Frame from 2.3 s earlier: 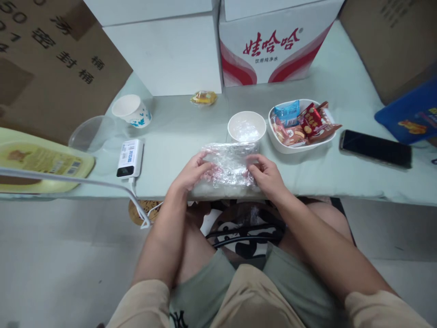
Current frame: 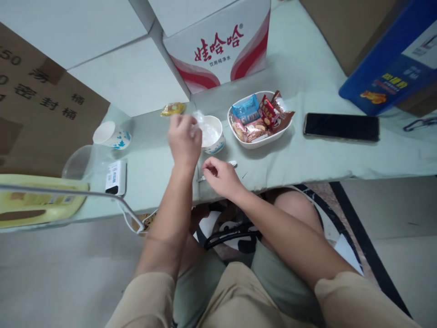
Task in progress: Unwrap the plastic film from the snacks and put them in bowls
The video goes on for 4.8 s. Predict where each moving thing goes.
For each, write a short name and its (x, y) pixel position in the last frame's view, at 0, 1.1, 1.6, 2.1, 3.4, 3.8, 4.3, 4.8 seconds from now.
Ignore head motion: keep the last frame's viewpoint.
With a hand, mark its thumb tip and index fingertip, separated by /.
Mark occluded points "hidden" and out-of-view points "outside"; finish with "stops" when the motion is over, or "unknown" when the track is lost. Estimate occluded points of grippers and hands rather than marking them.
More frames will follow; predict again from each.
clear plastic film: (197, 123) hidden (210, 142) stops
clear plastic film: (172, 109) (172, 109) (175, 110) (161, 108) (185, 166) (157, 162) (194, 183) (206, 175)
yellow snack packet: (173, 109) (173, 109) (174, 110) (162, 111) (178, 159) (155, 164) (196, 180) (199, 175)
white utility knife: (220, 170) (220, 170) (220, 170) (220, 170) (202, 168) (210, 171) hidden hidden
left hand: (200, 132)/(194, 131) (213, 133)/(213, 132) (178, 120)/(172, 104) (143, 102)/(156, 104) (173, 168)/(174, 153) (135, 158)/(150, 155) (182, 198)/(193, 167) (193, 187)/(187, 169)
right hand: (204, 171)/(204, 173) (203, 173)/(200, 174) (200, 175)/(198, 178) (199, 175)/(197, 178) (197, 175)/(199, 182) (209, 175)/(211, 176) (197, 188)/(192, 166) (207, 172)/(214, 175)

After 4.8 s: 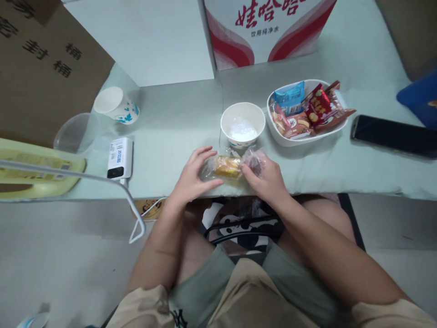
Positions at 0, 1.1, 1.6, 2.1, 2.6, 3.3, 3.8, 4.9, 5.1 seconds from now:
clear plastic film: (234, 167) (225, 165) (220, 168) (214, 178) (209, 174) (219, 177) (215, 177) (228, 170) (231, 176)
yellow snack packet: (227, 167) (217, 165) (217, 166) (215, 164) (227, 168) (307, 112) (296, 119) stops
left hand: (222, 180)/(216, 158) (200, 165)/(202, 164) (200, 164)/(198, 162) (192, 165)/(185, 164) (188, 152)/(177, 156) (186, 153)/(178, 152) (190, 155)/(182, 156) (194, 159)/(193, 151) (188, 159)/(185, 157)
right hand: (241, 165)/(248, 169) (247, 167)/(242, 159) (242, 173)/(240, 172) (235, 177)/(226, 172) (234, 177)/(220, 158) (309, 110)/(320, 98) (292, 147)/(290, 141) (270, 154)/(272, 152) (279, 156)/(286, 160)

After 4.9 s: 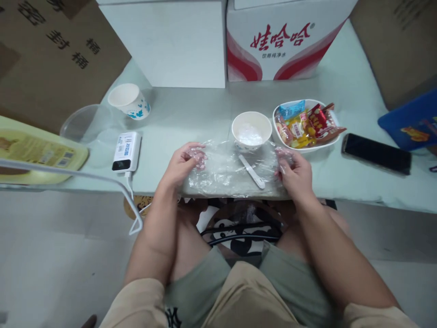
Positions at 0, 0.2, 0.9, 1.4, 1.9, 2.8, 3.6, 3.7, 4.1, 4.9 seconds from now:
clear plastic film: (236, 169) (239, 175) (233, 172) (228, 173) (222, 172) (233, 176) (229, 187) (221, 183) (214, 176) (215, 166)
left hand: (206, 156)/(204, 150) (200, 156)/(196, 155) (199, 155)/(201, 151) (198, 156)/(201, 151) (188, 153)/(197, 144) (206, 156)/(201, 148) (212, 151)/(204, 143) (213, 152)/(204, 143) (208, 153)/(206, 145) (193, 135)/(193, 131)
right hand: (275, 158)/(275, 157) (284, 160)/(288, 165) (279, 167)/(283, 156) (276, 171)/(275, 173) (265, 181)/(262, 186) (267, 170)/(274, 153) (249, 179)/(247, 165) (233, 181)/(229, 159) (227, 174)/(226, 159) (230, 177)/(231, 152)

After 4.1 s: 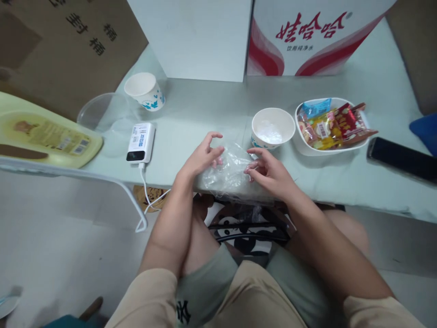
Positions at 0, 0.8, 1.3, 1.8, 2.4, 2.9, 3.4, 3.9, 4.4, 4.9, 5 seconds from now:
clear plastic film: (230, 171) (233, 162) (239, 170) (238, 171) (238, 164) (244, 164) (247, 170) (250, 169) (256, 155) (251, 162) (249, 159)
left hand: (227, 147)/(223, 139) (214, 127)/(211, 123) (227, 156)/(218, 130) (229, 162)/(228, 162) (223, 142)/(216, 144) (238, 159)/(236, 149) (236, 158)/(231, 152) (238, 171)/(235, 158) (248, 165)/(242, 150) (253, 160)/(250, 155) (249, 156)/(246, 149)
right hand: (246, 171)/(244, 155) (248, 174)/(250, 148) (255, 166)/(255, 147) (252, 167)/(249, 167) (252, 168)/(261, 142) (261, 163)/(262, 168) (265, 168)/(258, 160) (260, 177)/(263, 152) (270, 169)/(266, 165) (259, 180)/(260, 157) (258, 178)/(267, 154)

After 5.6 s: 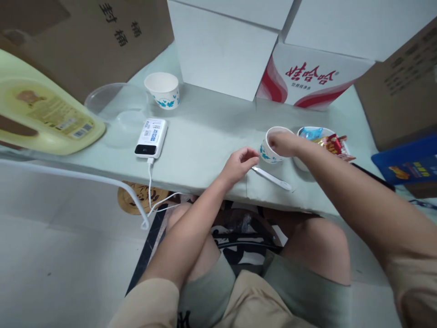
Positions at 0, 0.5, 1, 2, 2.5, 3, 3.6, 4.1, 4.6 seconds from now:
yellow snack packet: (321, 144) (321, 144) (321, 144) (309, 138) (313, 143) (313, 143) (313, 143) (313, 143) (325, 141)
white paper bowl with blue pattern: (277, 146) (277, 146) (277, 146) (244, 133) (253, 136) (256, 136) (261, 134) (269, 132) (269, 132)
white bowl of snack packets: (324, 149) (324, 149) (318, 148) (316, 140) (316, 143) (316, 143) (316, 143) (316, 143) (324, 138)
left hand: (260, 158)/(259, 157) (255, 158)/(253, 159) (258, 171)/(261, 152) (243, 157)/(238, 133) (247, 160)/(247, 141) (242, 156)/(245, 140) (256, 146)/(254, 139) (257, 147)/(256, 136) (259, 147)/(260, 134)
right hand: (278, 149)/(273, 148) (270, 144)/(267, 140) (302, 161)/(305, 155) (292, 165)/(292, 155) (285, 166)/(303, 147) (288, 163)/(293, 150) (303, 158)/(305, 159) (303, 163)/(301, 154) (322, 155)/(314, 150)

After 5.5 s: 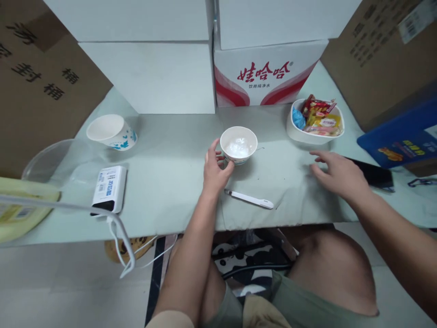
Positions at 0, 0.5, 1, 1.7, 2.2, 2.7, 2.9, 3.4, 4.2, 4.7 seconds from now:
yellow snack packet: (326, 123) (327, 124) (328, 106) (328, 81) (328, 81) hidden hidden hidden hidden hidden
white paper bowl with blue pattern: (238, 146) (238, 146) (238, 146) (254, 138) (316, 109) (319, 80) (312, 91) stops
white bowl of snack packets: (316, 122) (318, 120) (319, 103) (319, 75) (319, 75) (319, 75) hidden hidden hidden hidden
white paper bowl with blue pattern: (112, 132) (112, 132) (112, 132) (112, 132) (112, 132) (112, 132) (112, 132) (112, 132) (132, 149) (195, 179)
pink bowl of snack packets: hidden hidden (100, 95) (100, 95) (100, 95) (100, 95) (100, 95) (93, 102) (103, 124) (183, 139)
left hand: (231, 162)/(219, 140) (231, 168)/(229, 148) (229, 171)/(230, 151) (238, 175)/(236, 149) (239, 170)/(240, 155) (239, 163)/(246, 155) (233, 164)/(238, 153) (197, 183)/(205, 177) (195, 188)/(202, 182) (221, 204)/(231, 202)
right hand: (311, 165)/(309, 153) (290, 148)/(293, 132) unknown

